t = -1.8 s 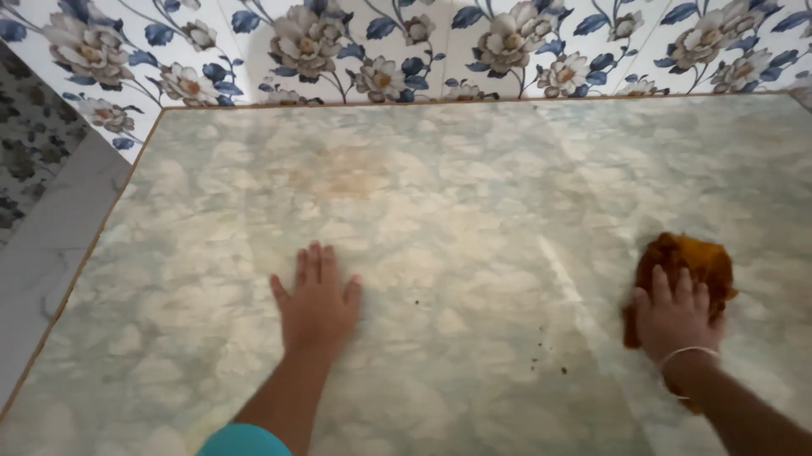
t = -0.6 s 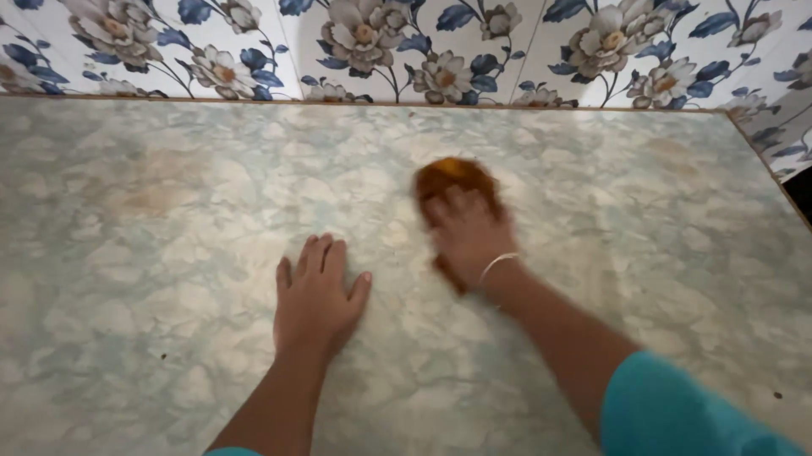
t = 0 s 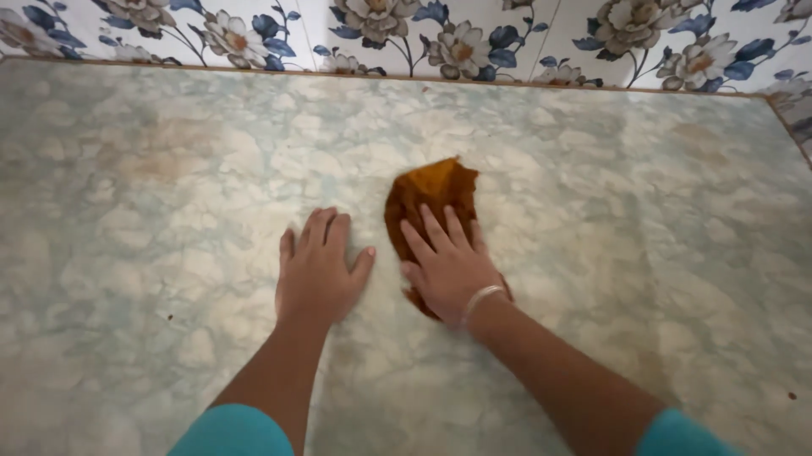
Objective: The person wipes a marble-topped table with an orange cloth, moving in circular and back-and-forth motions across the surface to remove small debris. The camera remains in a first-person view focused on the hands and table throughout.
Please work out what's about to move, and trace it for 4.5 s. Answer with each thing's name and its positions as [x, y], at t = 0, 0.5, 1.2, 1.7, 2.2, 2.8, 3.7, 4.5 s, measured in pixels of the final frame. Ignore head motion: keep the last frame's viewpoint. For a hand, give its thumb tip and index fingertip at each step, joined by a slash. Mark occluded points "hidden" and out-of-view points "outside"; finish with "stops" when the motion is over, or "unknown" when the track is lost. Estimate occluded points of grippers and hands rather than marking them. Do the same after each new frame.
orange cloth: [434, 215] [560, 169] [683, 124] [791, 224] [536, 177] outside [620, 269] [691, 307]
left hand: [368, 251]/[343, 218] [396, 208]/[368, 192] [434, 186]/[408, 156] [430, 186]/[403, 157] [430, 188]/[403, 159] [434, 187]/[408, 157] [368, 346]/[333, 297] [349, 401]/[319, 353]
right hand: [405, 263]/[411, 218] [523, 202]/[533, 167] [644, 131]/[663, 114] [758, 205]/[807, 199] [505, 215]/[512, 175] [763, 236]/[809, 231] [599, 285]/[619, 267] [650, 333]/[684, 297]

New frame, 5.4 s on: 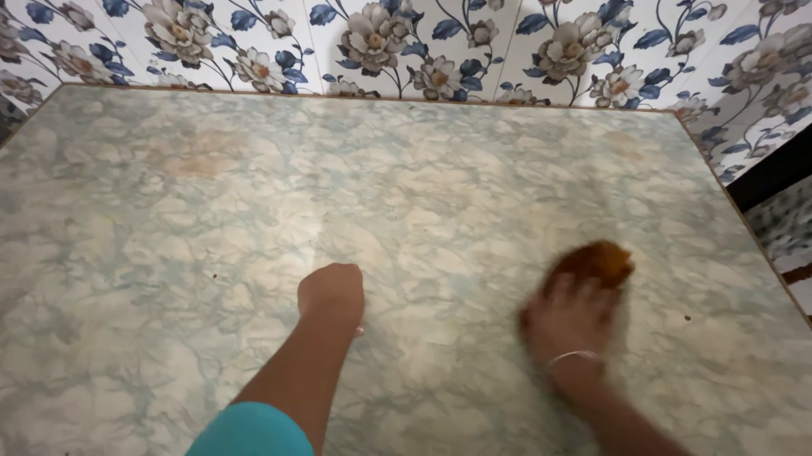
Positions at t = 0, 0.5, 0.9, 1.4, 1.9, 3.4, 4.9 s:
orange cloth: [586, 279] [592, 261] [439, 282] [597, 269] [500, 240] [746, 455] outside
left hand: [347, 325]/[343, 310] [349, 314]/[343, 314] [347, 320]/[345, 307] [345, 319]/[347, 307] [345, 325]/[345, 310] outside/[390, 422] outside/[556, 436]
right hand: [534, 297]/[573, 274] [572, 285]/[591, 257] [404, 344]/[419, 295] [555, 279]/[588, 261] [488, 266]/[495, 236] outside/[721, 442] outside

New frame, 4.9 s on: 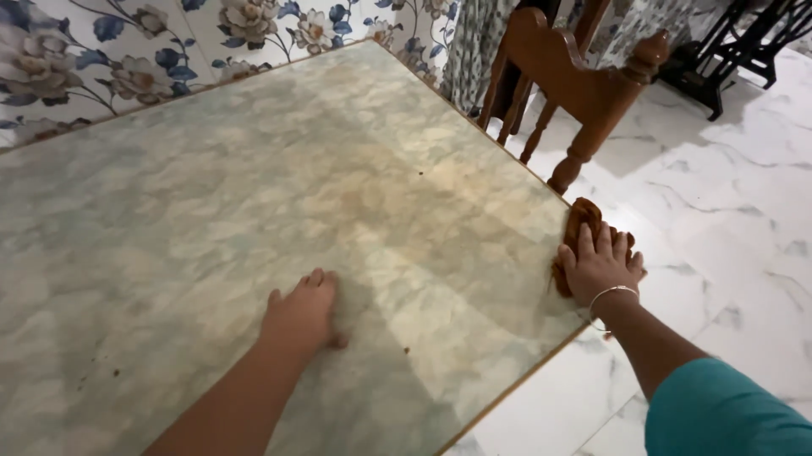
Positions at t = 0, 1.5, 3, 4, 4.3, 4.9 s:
orange cloth: [589, 241] [159, 434] outside outside outside outside
left hand: [341, 344]/[332, 279] outside outside outside outside outside
right hand: [564, 246]/[586, 222] outside/[158, 455] outside outside outside outside

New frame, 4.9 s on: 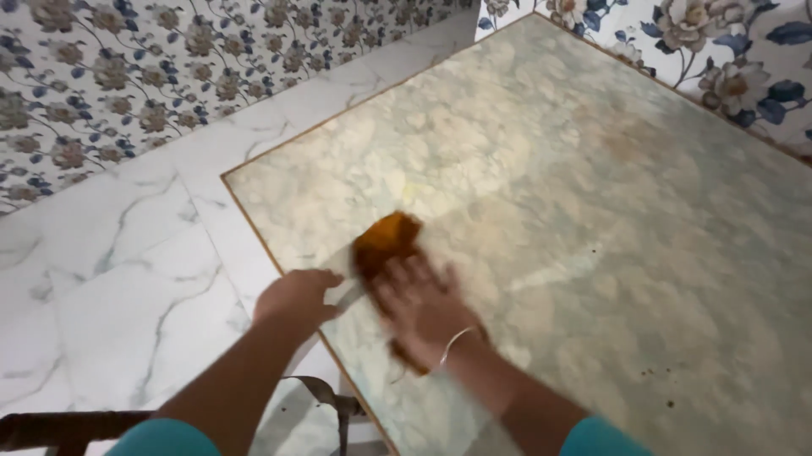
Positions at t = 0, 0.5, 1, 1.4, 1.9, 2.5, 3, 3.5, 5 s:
orange cloth: [391, 260] [348, 242] [381, 173] [353, 161] [296, 158] [338, 180] [572, 210] [553, 212] [514, 218]
left hand: [338, 312]/[339, 281] [298, 267]/[275, 207] [281, 253]/[272, 223] [280, 248]/[273, 215] [269, 255]/[267, 231] [257, 240]/[260, 225] [351, 225]/[342, 214] [385, 260]/[370, 231] [374, 270]/[365, 237]
right hand: [384, 316]/[382, 274] [330, 304]/[330, 261] [350, 224]/[370, 178] [351, 188]/[350, 161] [300, 201]/[293, 187] [319, 226]/[322, 192] [542, 219]/[566, 201] [537, 249]/[553, 212] [514, 254]/[515, 216]

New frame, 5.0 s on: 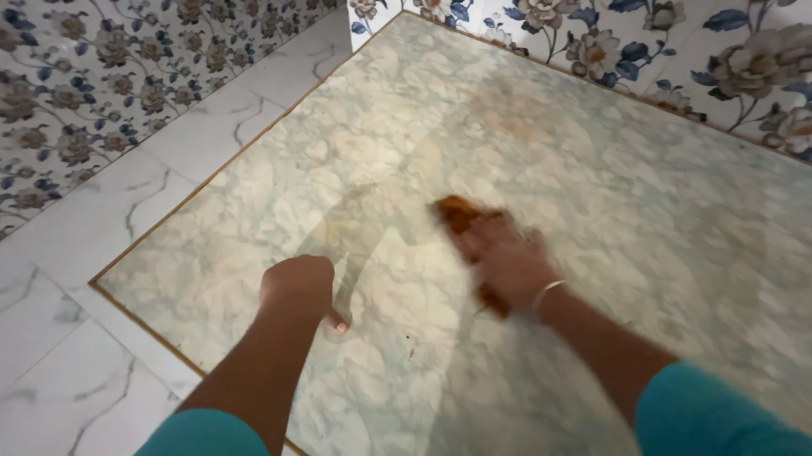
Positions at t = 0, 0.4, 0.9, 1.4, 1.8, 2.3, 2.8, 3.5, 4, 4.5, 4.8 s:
orange cloth: [469, 234] [429, 238] [599, 254] [457, 264] [608, 235] [667, 200] [496, 170] [577, 228] [783, 288] [585, 216] [413, 243]
left hand: [336, 334]/[314, 296] [332, 341]/[313, 298] [346, 324]/[317, 261] [344, 322]/[316, 260] [408, 274]/[392, 232] [424, 293]/[441, 204] [422, 288]/[439, 202] [430, 281]/[432, 201] [543, 303]/[525, 233] [396, 277]/[362, 238] [347, 311]/[303, 272]
right hand: [479, 272]/[469, 231] [403, 306]/[410, 248] [558, 284]/[577, 251] [456, 318]/[455, 269] [554, 268]/[581, 231] [637, 223]/[657, 195] [487, 209]/[489, 179] [540, 276]/[552, 234] [739, 299]/[770, 283] [547, 246]/[551, 214] [409, 331]/[392, 264]

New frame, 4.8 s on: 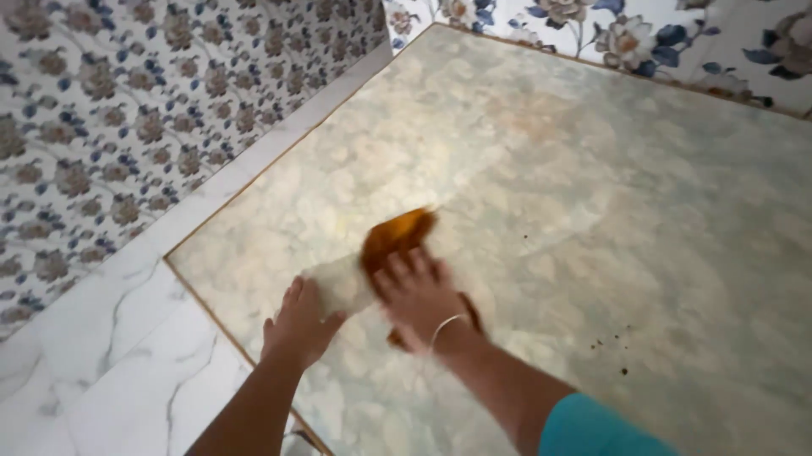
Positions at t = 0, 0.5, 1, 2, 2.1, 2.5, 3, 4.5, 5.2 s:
orange cloth: [398, 251] [513, 241] [429, 308] [572, 268] [523, 294] [452, 365] [465, 387] [491, 343] [579, 313]
left hand: [342, 315]/[307, 278] [332, 335]/[298, 306] [341, 362]/[299, 333] [341, 371]/[299, 341] [347, 372]/[306, 341] [371, 402]/[341, 364] [399, 438]/[351, 385] [480, 437]/[442, 372] [477, 433]/[440, 369]
right hand: [392, 334]/[380, 270] [489, 278]/[496, 240] [431, 384]/[428, 314] [547, 305]/[561, 264] [490, 373]/[498, 298] [466, 444]/[451, 369] outside/[443, 408] [496, 417]/[488, 361] [544, 384]/[553, 317]

